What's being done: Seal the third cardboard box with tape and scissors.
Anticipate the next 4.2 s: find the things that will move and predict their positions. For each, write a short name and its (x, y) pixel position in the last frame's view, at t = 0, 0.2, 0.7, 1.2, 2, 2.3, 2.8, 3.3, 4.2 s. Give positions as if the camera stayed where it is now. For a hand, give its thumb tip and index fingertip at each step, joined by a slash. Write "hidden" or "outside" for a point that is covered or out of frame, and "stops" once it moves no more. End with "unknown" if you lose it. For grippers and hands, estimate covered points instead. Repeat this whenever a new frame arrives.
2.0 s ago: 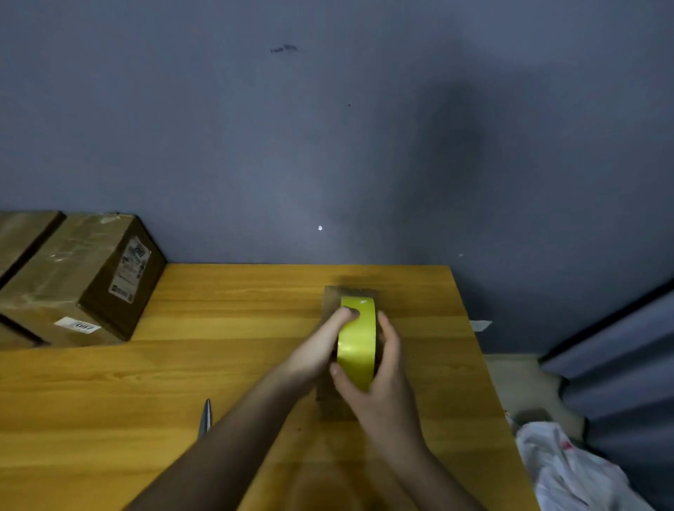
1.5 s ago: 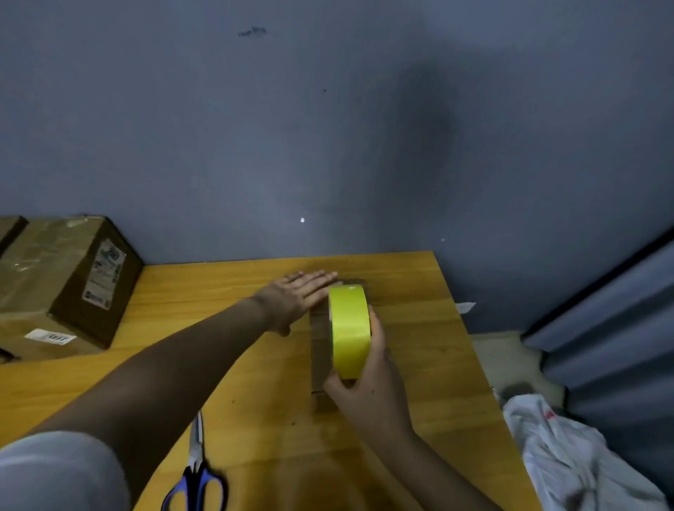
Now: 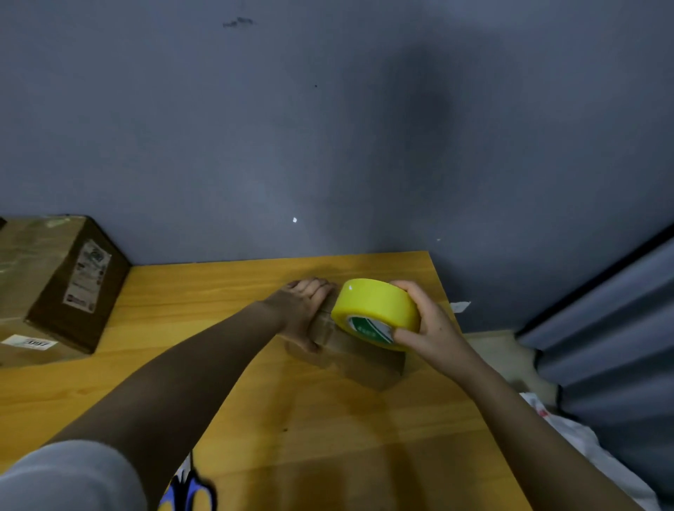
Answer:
small brown cardboard box: (348, 342) (347, 341) (348, 335) (355, 333) (352, 328) (352, 328) (347, 326) (326, 324) (326, 325)
yellow roll of packing tape: (375, 314) (371, 314) (388, 317) (405, 320) (401, 315) (405, 319) (457, 344) (438, 353) (416, 356)
left hand: (319, 350)/(334, 278) (320, 353)/(333, 276) (323, 349)/(334, 276) (353, 358)/(361, 279) (372, 363)/(371, 286) (373, 361)/(373, 286) (363, 356)/(367, 284) (343, 353)/(347, 280) (391, 371)/(405, 295)
right hand: (388, 331)/(382, 287) (369, 323)/(378, 284) (377, 322)/(385, 284) (388, 325)/(396, 288) (391, 321)/(388, 270) (397, 319)/(389, 274) (432, 337)/(417, 294) (411, 348)/(403, 308) (399, 349)/(393, 316)

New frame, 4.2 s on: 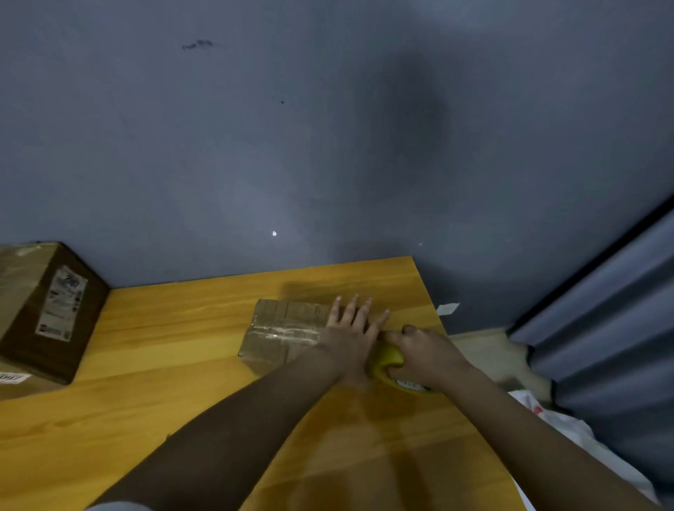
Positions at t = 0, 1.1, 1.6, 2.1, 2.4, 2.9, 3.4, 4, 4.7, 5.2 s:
small brown cardboard box: (306, 340) (299, 305) stops
yellow roll of packing tape: (400, 365) (342, 390) (332, 395) (326, 399) stops
blue-handled scissors: outside outside outside outside outside outside outside outside (266, 340) (381, 340)
left hand: (375, 382)/(385, 305) (335, 329)/(317, 291) (332, 341)/(321, 284) (326, 341)/(322, 284) (325, 343)/(323, 285) (267, 311)/(261, 293) (173, 449)/(137, 456) (189, 490)/(158, 507) (260, 324)/(263, 337) (317, 344)/(301, 364)
right hand: (381, 360)/(375, 325) (334, 369)/(341, 372) (318, 376)/(322, 374) (322, 375)/(312, 387) (312, 376)/(312, 382) (323, 366)/(328, 378) (216, 432)/(219, 434) outside (266, 367)/(262, 363) (371, 366)/(393, 354)

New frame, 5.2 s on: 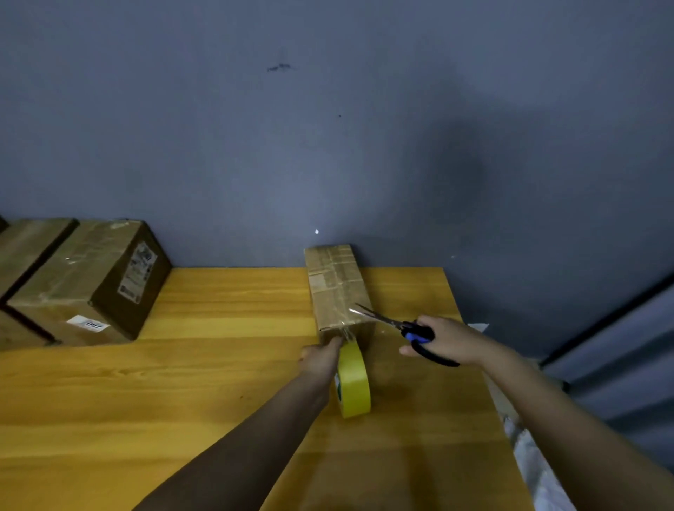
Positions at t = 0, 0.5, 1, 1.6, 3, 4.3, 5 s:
yellow roll of packing tape: (352, 379) (351, 379) (352, 379) (352, 379) (311, 401) stops
blue-handled scissors: (406, 330) (409, 341) (386, 336) (382, 335) (388, 402) stops
left hand: (348, 326)/(331, 346) (356, 348)/(354, 365) (353, 352)/(348, 362) (351, 351)/(345, 360) (337, 423)/(325, 391) (352, 326)/(342, 282) (352, 322)/(342, 279)
right hand: (395, 350)/(417, 344) (404, 359)/(420, 346) (388, 355)/(399, 344) (388, 346)/(400, 337) (395, 410)/(400, 387) (348, 323)/(342, 298) (349, 326)/(347, 300)

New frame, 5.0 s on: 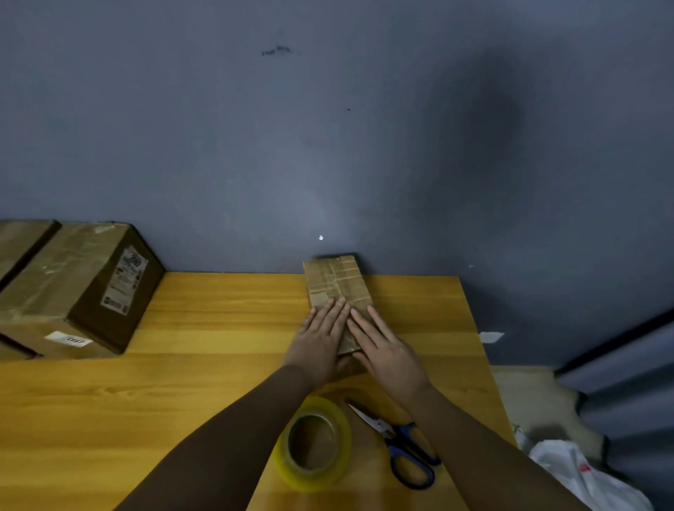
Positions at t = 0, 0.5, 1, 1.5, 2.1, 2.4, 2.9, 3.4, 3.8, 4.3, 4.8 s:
small brown cardboard box: (340, 308) (331, 315) (330, 324) stops
yellow roll of packing tape: (313, 443) (313, 443) (310, 443) (330, 435) (346, 425) (339, 415) (307, 395) (316, 382) (320, 386) (309, 380) (294, 395)
left hand: (358, 347)/(347, 297) (327, 351)/(339, 303) (324, 485)/(318, 433) (335, 469)/(331, 451) (354, 466)/(353, 438) (356, 428)/(352, 403) (323, 371)/(324, 374) (336, 357)/(333, 358) (343, 369)/(336, 361) (334, 347)/(325, 354) (321, 356)/(323, 372)
right hand: (354, 352)/(352, 320) (338, 350)/(351, 304) (362, 364)/(361, 357) (341, 432)/(357, 391) (366, 411)/(365, 404) (365, 365)/(366, 370) (340, 327)/(352, 326) (354, 324)/(361, 329) (341, 317)/(356, 329) (340, 320)/(357, 331) (336, 300)/(350, 310)

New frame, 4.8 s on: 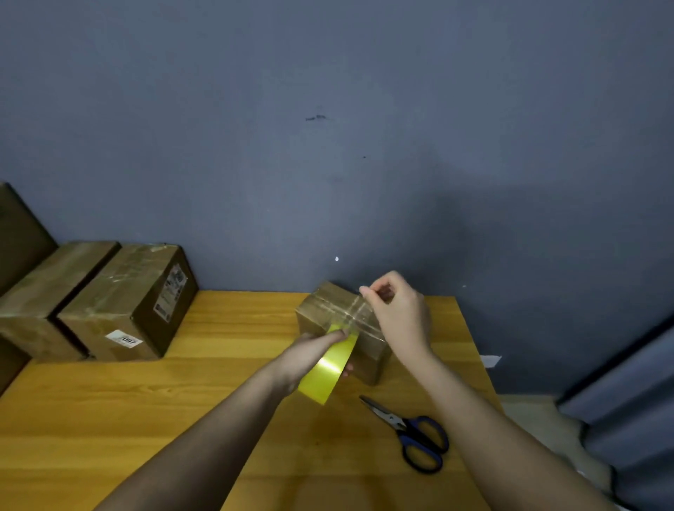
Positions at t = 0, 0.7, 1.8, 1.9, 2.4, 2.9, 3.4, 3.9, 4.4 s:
yellow roll of packing tape: (327, 365) (323, 357) (318, 350) (319, 350) (318, 344) (320, 347) (321, 364) (325, 366) (312, 404)
left hand: (350, 331)/(350, 348) (346, 325)/(343, 337) (340, 316)/(338, 330) (341, 312)/(341, 329) (338, 319)/(334, 337) (340, 323)/(336, 336) (340, 335)/(339, 352) (334, 356)/(335, 356) (332, 366)/(327, 392)
right hand: (361, 287)/(372, 295) (368, 270)/(378, 278) (363, 280)/(372, 284) (363, 286)/(372, 287) (362, 298)/(366, 302) (364, 285)/(362, 284) (349, 319)/(346, 305) (332, 325)/(344, 297) (327, 336)/(338, 297)

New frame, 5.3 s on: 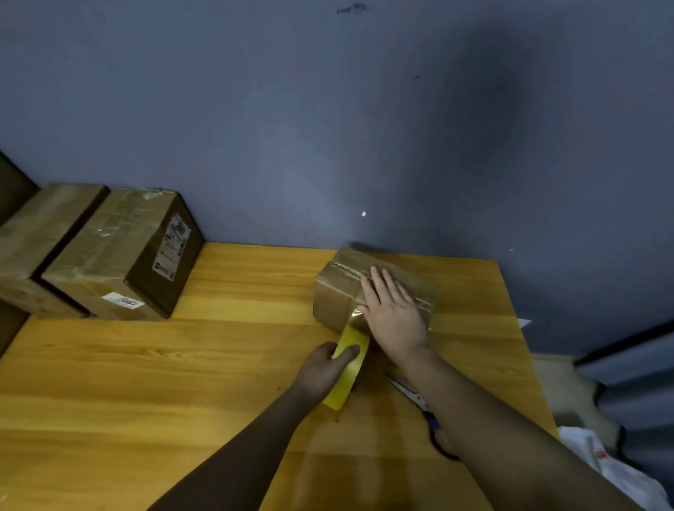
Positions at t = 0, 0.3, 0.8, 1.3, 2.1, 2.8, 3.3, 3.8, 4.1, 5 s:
small brown cardboard box: (372, 300) (369, 311) (385, 330) (393, 337) (396, 336) (384, 335) (386, 326) (384, 319) (383, 317) (389, 340)
yellow roll of packing tape: (345, 366) (333, 351) (376, 308) (386, 308) (361, 319) (318, 355) (317, 357) (318, 357) (319, 363) (365, 313)
left hand: (360, 341)/(358, 354) (354, 314)/(350, 330) (386, 289)/(381, 292) (404, 284)/(387, 290) (399, 291)/(361, 292) (355, 327)/(319, 320) (349, 327)/(319, 320) (348, 326)/(318, 317) (340, 336)/(316, 337) (390, 299)/(385, 257)
right hand: (361, 306)/(369, 278) (371, 285)/(379, 265) (407, 287)/(403, 283) (388, 335)/(394, 298) (386, 340)/(397, 294) (377, 339)/(394, 307) (344, 375)/(358, 321) (353, 357)/(363, 313) (351, 368)/(357, 318) (380, 321)/(386, 286)

